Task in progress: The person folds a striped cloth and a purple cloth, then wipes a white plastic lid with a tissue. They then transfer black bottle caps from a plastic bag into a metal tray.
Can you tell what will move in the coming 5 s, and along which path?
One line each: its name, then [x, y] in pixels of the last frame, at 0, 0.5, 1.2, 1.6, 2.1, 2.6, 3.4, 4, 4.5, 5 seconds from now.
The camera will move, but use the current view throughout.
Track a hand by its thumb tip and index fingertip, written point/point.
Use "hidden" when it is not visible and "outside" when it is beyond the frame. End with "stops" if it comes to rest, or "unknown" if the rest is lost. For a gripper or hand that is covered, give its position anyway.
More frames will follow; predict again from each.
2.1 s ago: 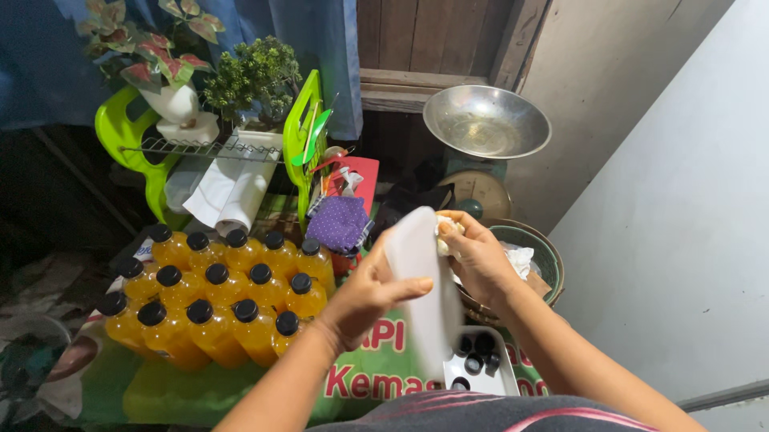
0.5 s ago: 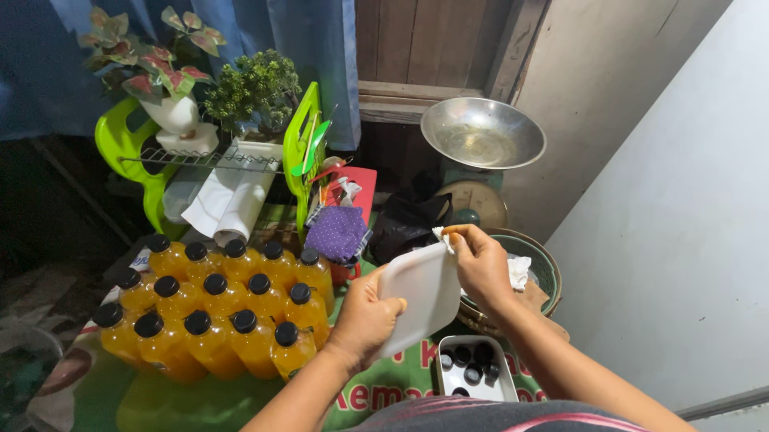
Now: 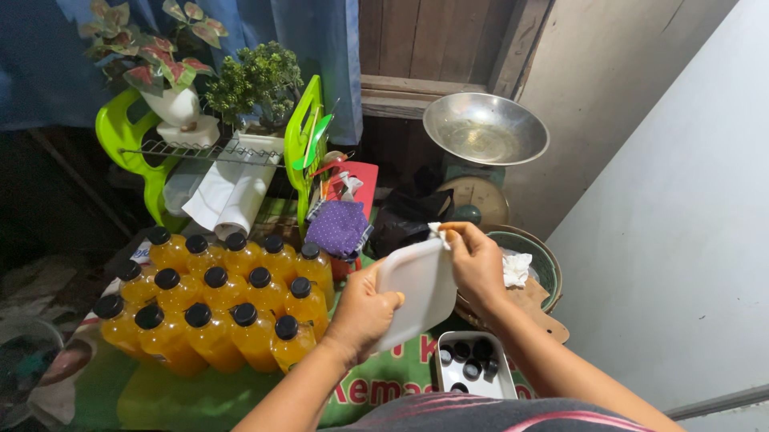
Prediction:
white plastic lid: [415, 292] [441, 307] [412, 310] [412, 309] [431, 301] [419, 291] [420, 270] [438, 273] [418, 278] [412, 266]
stained tissue wad: [440, 234] [429, 218] [406, 222] [407, 224] [398, 223] [428, 223] [390, 266] [395, 250] [444, 239] [463, 248]
left hand: [403, 297]/[417, 263] [420, 296]/[437, 274] [407, 285]/[417, 262] [410, 285]/[418, 260] [414, 288]/[426, 273] [409, 294]/[416, 270] [363, 235]/[415, 248] [369, 239]/[424, 249] [377, 245]/[417, 246] [369, 238]/[408, 241]
right hand: [448, 233]/[437, 230] [443, 217]/[432, 215] [420, 236]/[412, 226] [424, 231]/[414, 221] [417, 226]/[405, 218] [438, 229]/[432, 224] [397, 282]/[395, 264] [399, 269]/[400, 257] [441, 238]/[443, 231] [459, 255]/[460, 245]

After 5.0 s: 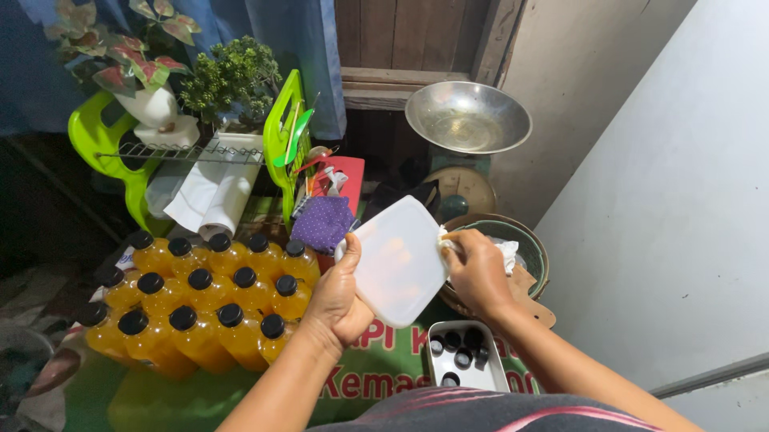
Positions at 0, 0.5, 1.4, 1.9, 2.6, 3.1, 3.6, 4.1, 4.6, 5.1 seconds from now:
white plastic lid: [395, 260] [393, 260] [407, 279] [398, 258] [419, 291] [418, 291] [415, 300] [411, 320] [405, 319] [419, 311]
stained tissue wad: [446, 240] [424, 263] [407, 269] [398, 272] [383, 251] [382, 252] [427, 236] [347, 257] [376, 234] [406, 237]
left hand: [350, 235]/[390, 236] [347, 238]/[387, 238] [358, 255]/[388, 257] [380, 244]/[412, 256] [400, 306]/[407, 264] [397, 310]/[405, 271] [402, 320]/[400, 262] [391, 302]/[405, 282] [391, 300]/[402, 275] [399, 301]/[407, 278]
right hand: [442, 247]/[443, 237] [427, 270]/[427, 260] [472, 234]/[452, 247] [410, 290]/[405, 261] [391, 265]/[391, 250] [388, 271]/[388, 256] [425, 240]/[429, 231] [362, 273]/[355, 252] [388, 258]/[384, 242] [404, 245]/[406, 237]

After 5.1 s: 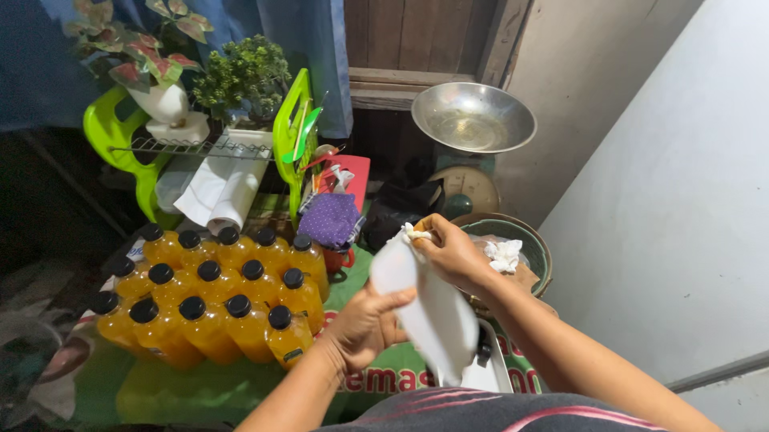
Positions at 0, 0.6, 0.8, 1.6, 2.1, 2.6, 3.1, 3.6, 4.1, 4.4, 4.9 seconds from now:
white plastic lid: [425, 306] [412, 290] [406, 289] [394, 274] [394, 264] [397, 266] [398, 272] [393, 290] [376, 299] [344, 290] [373, 316]
stained tissue wad: [415, 233] [368, 253] [421, 229] [430, 243] [382, 285] [380, 270] [371, 272] [411, 260] [414, 296] [417, 327] [393, 314]
left hand: [406, 295]/[414, 273] [388, 303]/[400, 275] [392, 307]/[404, 273] [356, 256]/[384, 256] [352, 246]/[385, 252] [357, 247]/[389, 251] [349, 248]/[390, 256] [356, 265]/[392, 266] [345, 271]/[373, 276] [316, 264]/[335, 265] [343, 300]/[358, 299]
right hand: [412, 241]/[414, 233] [387, 264]/[381, 248] [426, 237]/[428, 228] [433, 247]/[437, 240] [388, 279]/[387, 274] [395, 285]/[388, 265] [391, 286]/[381, 269] [411, 271]/[413, 260] [421, 301]/[421, 295] [419, 328]/[417, 326] [409, 326]/[405, 334]

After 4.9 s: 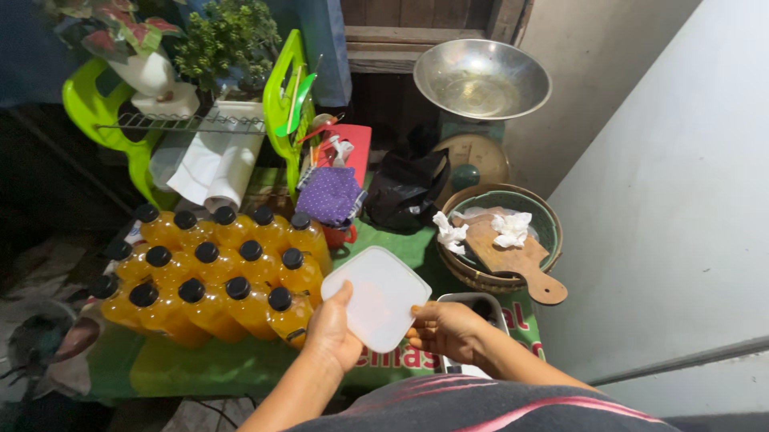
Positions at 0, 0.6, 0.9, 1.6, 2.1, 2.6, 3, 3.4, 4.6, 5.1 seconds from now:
white plastic lid: [377, 298] [375, 311] [379, 308] [392, 289] [423, 322] [469, 345] [452, 336] [451, 324] [468, 323] [454, 317]
stained tissue wad: [397, 293] [360, 278] stops
rectangular metal tray: [473, 329] [475, 338] [470, 342] [416, 344] [378, 325] [391, 330] [386, 325] stops
left hand: [346, 283]/[362, 281] [362, 337]/[361, 315] [363, 324]/[364, 315] [367, 315]/[371, 302] [394, 354]/[391, 340] [372, 362]/[368, 354] [419, 332]/[406, 333] [429, 323]/[431, 304] [428, 360]/[427, 329] [432, 357]/[431, 330]
right hand: [414, 306]/[410, 314] [501, 350]/[518, 337] [505, 371]/[511, 354] [450, 361]/[448, 344] [450, 343]/[444, 337] [497, 370]/[492, 361] [483, 362]/[474, 353] [466, 300]/[467, 282] [461, 364]/[460, 356] [499, 294]/[507, 276]

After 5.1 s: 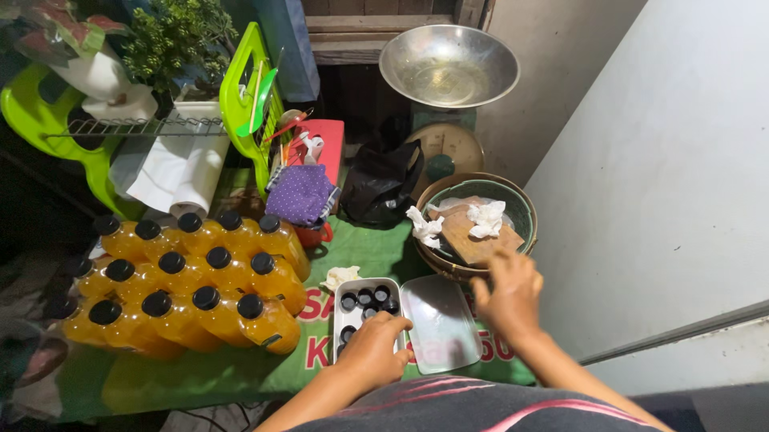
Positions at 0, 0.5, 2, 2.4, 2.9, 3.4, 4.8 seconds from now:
crumpled white tissue: [485, 218] [475, 217] [351, 254] stops
wooden cutting board: [477, 239] [477, 239] [477, 239] [454, 236] [448, 245] [454, 339] [447, 369]
left hand: [410, 355]/[408, 327] [409, 341]/[404, 318] [355, 377]/[346, 358] [375, 351]/[369, 330] [388, 361]/[383, 341] [392, 363]/[387, 343] [396, 348]/[390, 326]
right hand: [475, 286]/[481, 267] [466, 240]/[472, 221] [396, 236]/[403, 213] [482, 288]/[498, 241] [505, 291]/[504, 263] [498, 389]/[502, 379] [466, 245]/[468, 240]

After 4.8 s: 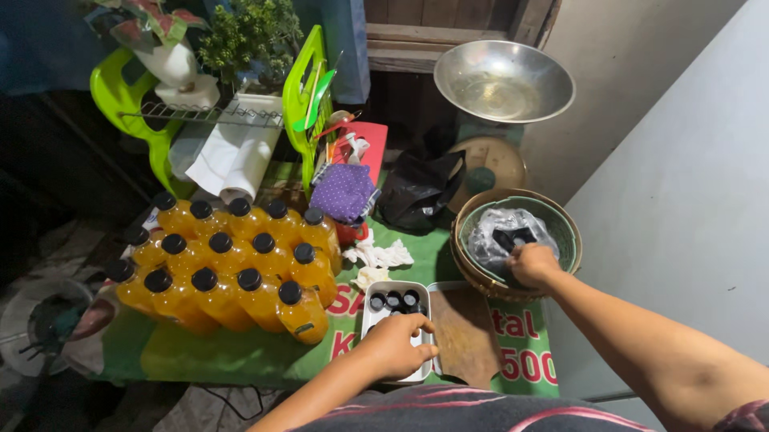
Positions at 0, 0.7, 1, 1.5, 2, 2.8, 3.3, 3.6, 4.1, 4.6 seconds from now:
clear plastic bag of bottle caps: [509, 241] [557, 216] [514, 305] [506, 314] [494, 341] [479, 339] [476, 333] [487, 336] stops
left hand: [434, 352]/[429, 330] [488, 200]/[482, 184] [527, 252]/[497, 215] [456, 280]/[455, 268] [490, 310]/[458, 259] [440, 322]/[445, 300] [454, 343]/[449, 289] [417, 332]/[419, 310] [376, 382]/[382, 366] [364, 379]/[376, 360]
right hand: [510, 260]/[512, 256] [583, 189]/[579, 188] [548, 294]/[533, 283] [540, 361]/[524, 337] [517, 330]/[554, 306] [539, 332]/[533, 326] [482, 355]/[491, 306] [473, 362]/[467, 328] [475, 341]/[467, 316] [477, 340]/[463, 317]

